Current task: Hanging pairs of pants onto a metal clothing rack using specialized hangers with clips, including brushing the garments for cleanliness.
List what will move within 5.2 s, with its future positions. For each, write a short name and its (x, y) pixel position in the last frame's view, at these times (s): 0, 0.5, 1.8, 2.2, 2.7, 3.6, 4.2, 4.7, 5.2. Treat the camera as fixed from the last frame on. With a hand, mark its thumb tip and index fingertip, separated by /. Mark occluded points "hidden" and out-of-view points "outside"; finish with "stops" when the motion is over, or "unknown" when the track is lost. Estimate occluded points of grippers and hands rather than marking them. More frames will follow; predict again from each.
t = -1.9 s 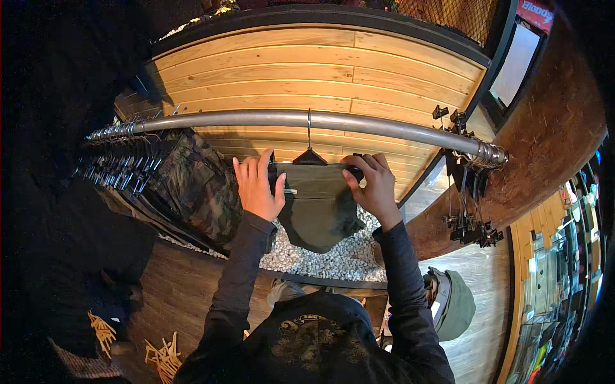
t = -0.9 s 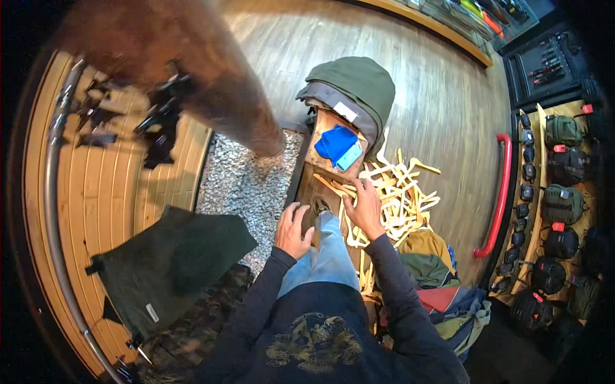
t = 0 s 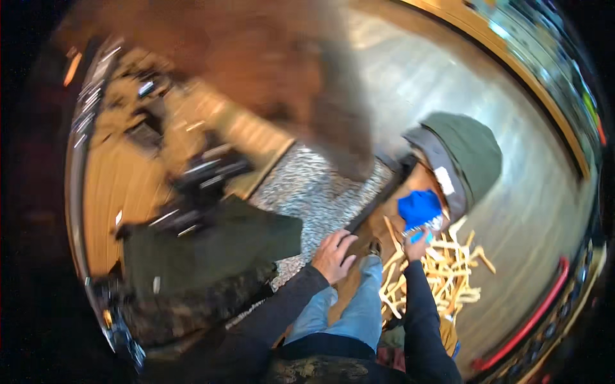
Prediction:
olive green pants on a clip hanger: (197, 252) (197, 252) (190, 241) (180, 235) (171, 234) (179, 237) (185, 229) (188, 237) (200, 230)
blue clothes brush: (419, 236) (186, 275) (291, 207) (220, 188) (206, 190) (294, 242) (296, 249) (284, 221) (280, 220)
left hand: (353, 257)/(355, 238) (143, 284)/(122, 279) (142, 273)/(136, 264) (205, 283)/(195, 273) (222, 281)/(223, 277) (215, 270)/(219, 270) (212, 270)/(218, 264) (258, 259)/(263, 248) (263, 260)/(263, 255)
right hand: (408, 236)/(424, 227) (210, 271)/(181, 266) (278, 206)/(288, 192) (219, 199)/(234, 182) (207, 203)/(221, 182) (292, 242)/(300, 244) (292, 252)/(303, 251) (280, 223)/(292, 216) (273, 229)/(286, 218)

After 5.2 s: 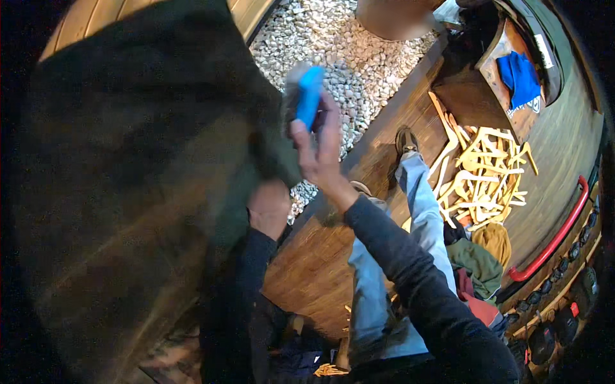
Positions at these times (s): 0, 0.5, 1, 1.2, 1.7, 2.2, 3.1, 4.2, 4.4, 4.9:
olive green pants on a clip hanger: (139, 182) (163, 186) (116, 206) (108, 212) (116, 196) outside hidden hidden hidden hidden
blue clothes brush: (307, 96) (321, 111) (362, 117) (358, 4) hidden (141, 314) hidden hidden hidden hidden
left hand: (277, 195)/(274, 186) (302, 216)/(304, 203) (299, 218)/(290, 196) (254, 262)/(208, 241) (110, 237)/(86, 222) (236, 186)/(234, 175) unknown
right hand: (292, 122)/(314, 92) (311, 127)/(329, 113) (351, 131)/(367, 118) (307, 107)/(369, 12) unknown

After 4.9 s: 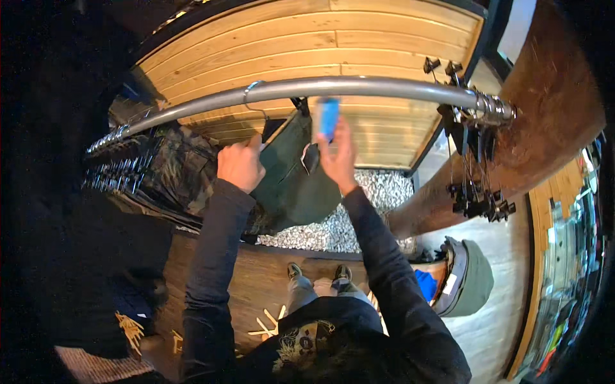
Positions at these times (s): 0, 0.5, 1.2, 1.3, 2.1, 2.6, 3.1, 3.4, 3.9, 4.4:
olive green pants on a clip hanger: (288, 182) (289, 165) (274, 161) (277, 167) (296, 164) (289, 161) (295, 174) (309, 190) stops
blue clothes brush: (328, 119) (337, 151) (326, 229) (335, 211) (340, 176) (347, 198) (350, 256) (407, 301) (421, 298) (400, 311)
left hand: (258, 154)/(261, 140) (281, 203)/(298, 188) (281, 216)/(284, 212) (280, 220)/(284, 217) (278, 213)/(285, 211) (271, 209)/(285, 205) (293, 226)/(307, 222) (358, 270)/(369, 265) (367, 278)/(379, 273) (327, 255)/(340, 241)
right hand: (325, 134)/(341, 122) (324, 168)/(334, 165) (317, 232)/(325, 239) (324, 217)/(331, 224) (324, 177)/(334, 179) (339, 201)/(344, 207) (340, 255)/(342, 266) (399, 298)/(405, 309) (409, 292)/(414, 302) (345, 192)/(357, 181)

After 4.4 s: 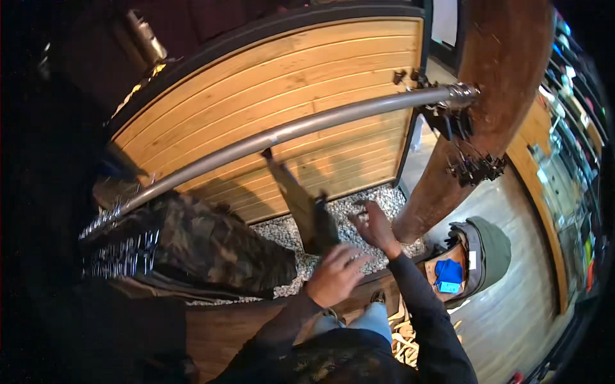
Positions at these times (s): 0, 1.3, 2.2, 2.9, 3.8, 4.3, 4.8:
olive green pants on a clip hanger: (309, 213) (312, 216) (297, 223) (275, 244) (248, 221) (252, 284) (180, 328)
left hand: (361, 274)/(368, 255) (276, 166)/(266, 164) (275, 203)/(274, 179) (219, 237)/(210, 237) (201, 271)/(187, 254) (130, 295)/(114, 276) (70, 258)/(65, 240)
right hand: (351, 214)/(357, 201) (298, 222)/(303, 185) (284, 179)/(289, 145) (204, 211)/(201, 182) (194, 203)/(193, 183) (174, 291)/(174, 261) (119, 333)/(115, 316)

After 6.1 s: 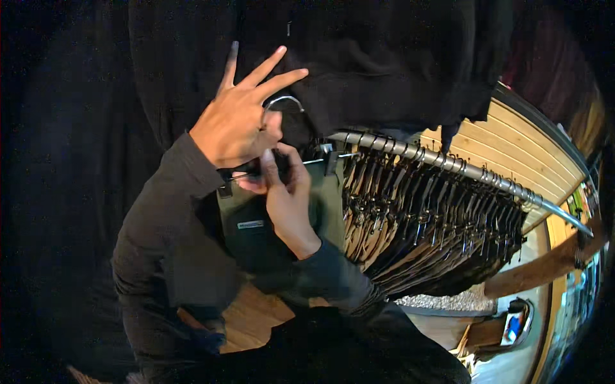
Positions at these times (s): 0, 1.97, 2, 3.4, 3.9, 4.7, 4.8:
olive green pants on a clip hanger: (274, 226) (303, 216) (301, 215) (216, 183) stops
dark pants on a clip hanger: hidden hidden hidden (318, 217) (308, 213) (334, 202) (324, 202)
bunch of brown and camouflage pants on hangers: (423, 230) (416, 232) (420, 234) (452, 240) stops
left hand: (273, 118)/(257, 127) (257, 131)/(255, 118) (252, 131)/(251, 118) (266, 123)/(260, 103) (268, 122)/(264, 106) (270, 124)/(267, 109) (273, 123)/(269, 108)
right hand: (264, 156)/(263, 145) (360, 183)/(356, 181) (365, 188)/(364, 187) (343, 191)/(345, 208) (326, 162)/(332, 173) (337, 163)/(348, 147) (326, 159)/(336, 147)

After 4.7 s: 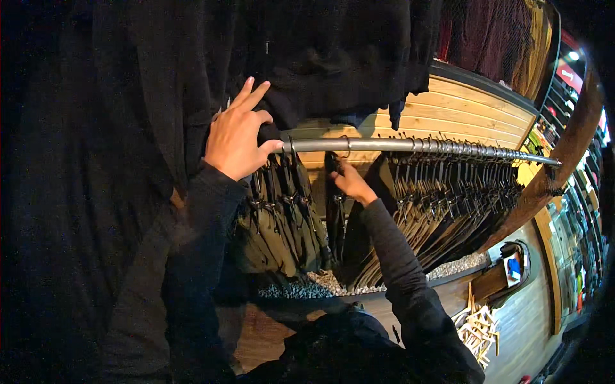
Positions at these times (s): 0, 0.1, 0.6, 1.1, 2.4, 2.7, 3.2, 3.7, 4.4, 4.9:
olive green pants: hidden hidden hidden (532, 261) (532, 261) (532, 261) (532, 261) (533, 259) (569, 260) (578, 249)
dark pants on a clip hanger: (338, 216) (328, 219) (324, 221) hidden hidden hidden hidden hidden hidden hidden
left hand: (274, 146)/(265, 128) (278, 144)/(269, 127) (286, 149)/(279, 131) (441, 186)/(436, 159) (548, 245)/(551, 239) (544, 248)/(546, 243) (535, 249)/(537, 244) (522, 256)/(522, 252) (555, 255)/(554, 264) (567, 272)/(573, 262)
right hand: (329, 175)/(334, 156) (317, 173)/(321, 158) (335, 193)/(338, 174) (478, 220)/(483, 207) (553, 261)/(556, 259) (549, 261)/(551, 260) (529, 263)/(531, 261) (525, 261)/(524, 262) (568, 267)/(570, 264) (579, 254)/(583, 255)

